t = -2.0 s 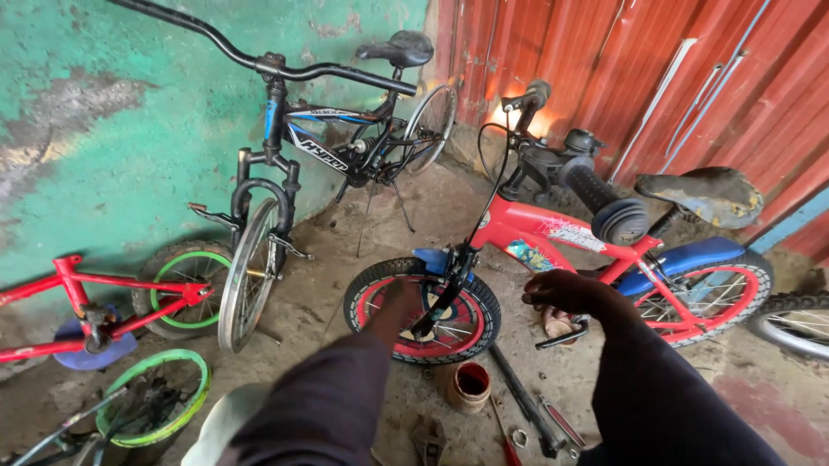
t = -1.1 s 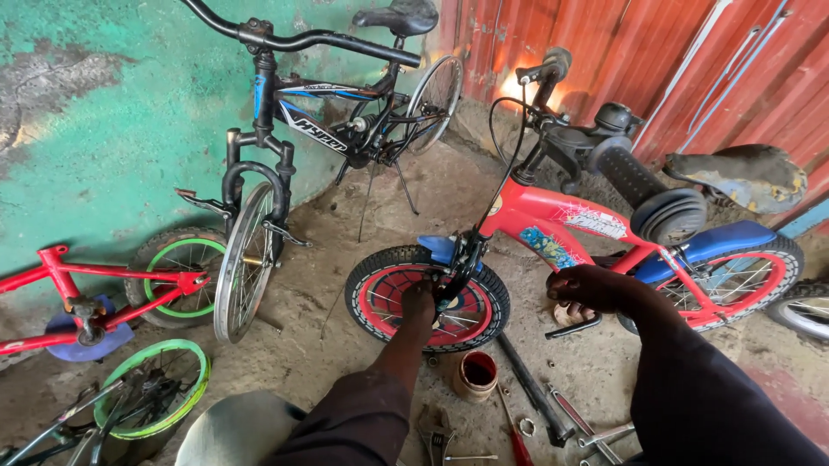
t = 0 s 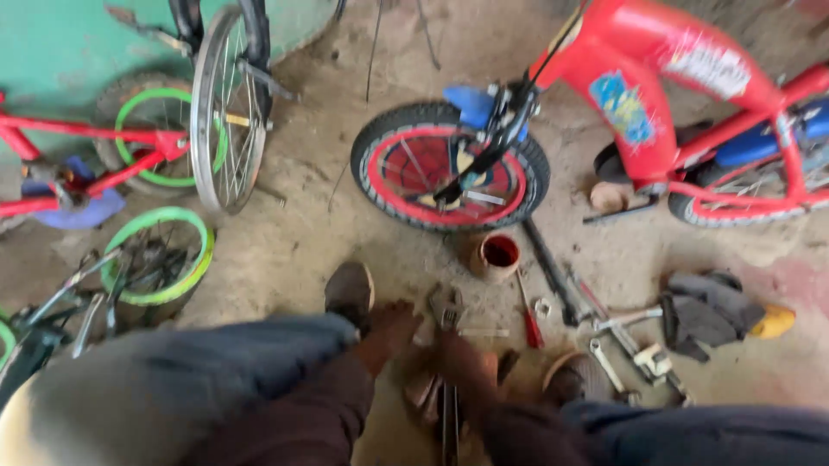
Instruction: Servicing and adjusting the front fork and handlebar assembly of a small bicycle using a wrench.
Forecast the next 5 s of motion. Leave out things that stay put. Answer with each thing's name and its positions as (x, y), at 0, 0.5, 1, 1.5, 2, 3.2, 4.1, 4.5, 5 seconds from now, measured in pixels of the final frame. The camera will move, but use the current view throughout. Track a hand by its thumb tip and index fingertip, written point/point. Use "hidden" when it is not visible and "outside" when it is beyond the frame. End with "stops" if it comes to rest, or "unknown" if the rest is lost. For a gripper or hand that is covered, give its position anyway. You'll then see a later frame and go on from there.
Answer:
small silver wrench: (424, 333) (447, 257) (507, 66) outside (371, 1) outside outside outside outside
left hand: (416, 340)/(413, 323) (423, 273)/(431, 280) (484, 127)/(477, 101) (506, 117)/(473, 80) (497, 104)/(469, 83) (500, 107)/(475, 89) (481, 73)/(482, 75) (481, 86)/(475, 94) (472, 77)/(479, 87)
right hand: (438, 354)/(440, 341) (433, 283)/(431, 270) (589, 110)/(585, 104) (548, 60)/(538, 51) (514, 101)/(508, 89) (546, 3)/(537, 17) (548, 26)/(536, 31) stops

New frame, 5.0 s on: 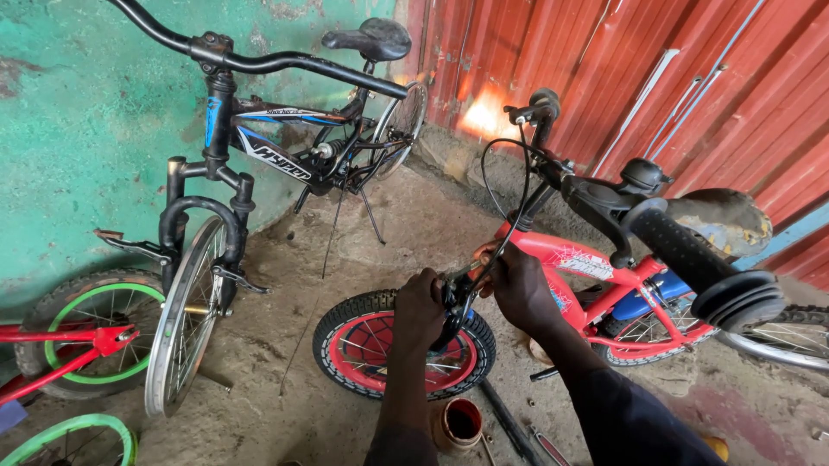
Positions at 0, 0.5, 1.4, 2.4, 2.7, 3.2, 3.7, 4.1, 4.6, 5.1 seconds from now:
small silver wrench: (466, 269) (462, 272) (473, 288) (465, 288) (466, 288) (466, 297) (449, 273) (452, 291) (464, 247) (467, 270)
left hand: (431, 280)/(438, 287) (435, 286)/(437, 284) (427, 318)/(430, 305) (426, 315)/(431, 305) (428, 316)/(431, 305) (429, 313)/(432, 305) (415, 313)/(429, 309) (416, 312)/(430, 310) (416, 311)/(430, 307) (413, 304)/(416, 287)
right hand: (487, 258)/(478, 258) (488, 257)/(478, 258) (512, 321)/(499, 296) (492, 283)/(491, 283) (491, 284)/(491, 284) (496, 307)/(491, 305) (497, 296)/(493, 296) (480, 313)/(479, 295) (501, 268)/(498, 260) (490, 261)/(477, 257)

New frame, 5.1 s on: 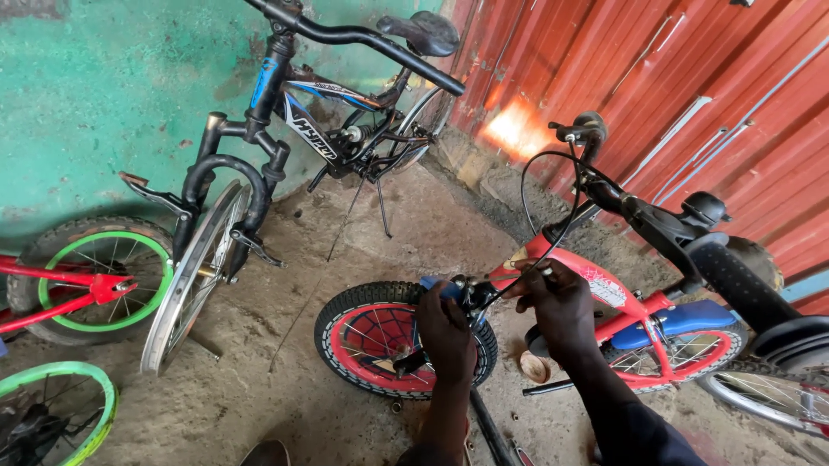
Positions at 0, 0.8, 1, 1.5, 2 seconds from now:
left hand: (443, 300)/(448, 284) (458, 279)/(455, 289) (459, 279)/(461, 284) (462, 279)/(462, 288) (464, 291)/(465, 292)
right hand: (528, 271)/(515, 266) (531, 257)/(516, 262) (527, 258)/(513, 263) (521, 254)/(510, 262) (511, 265)/(503, 275)

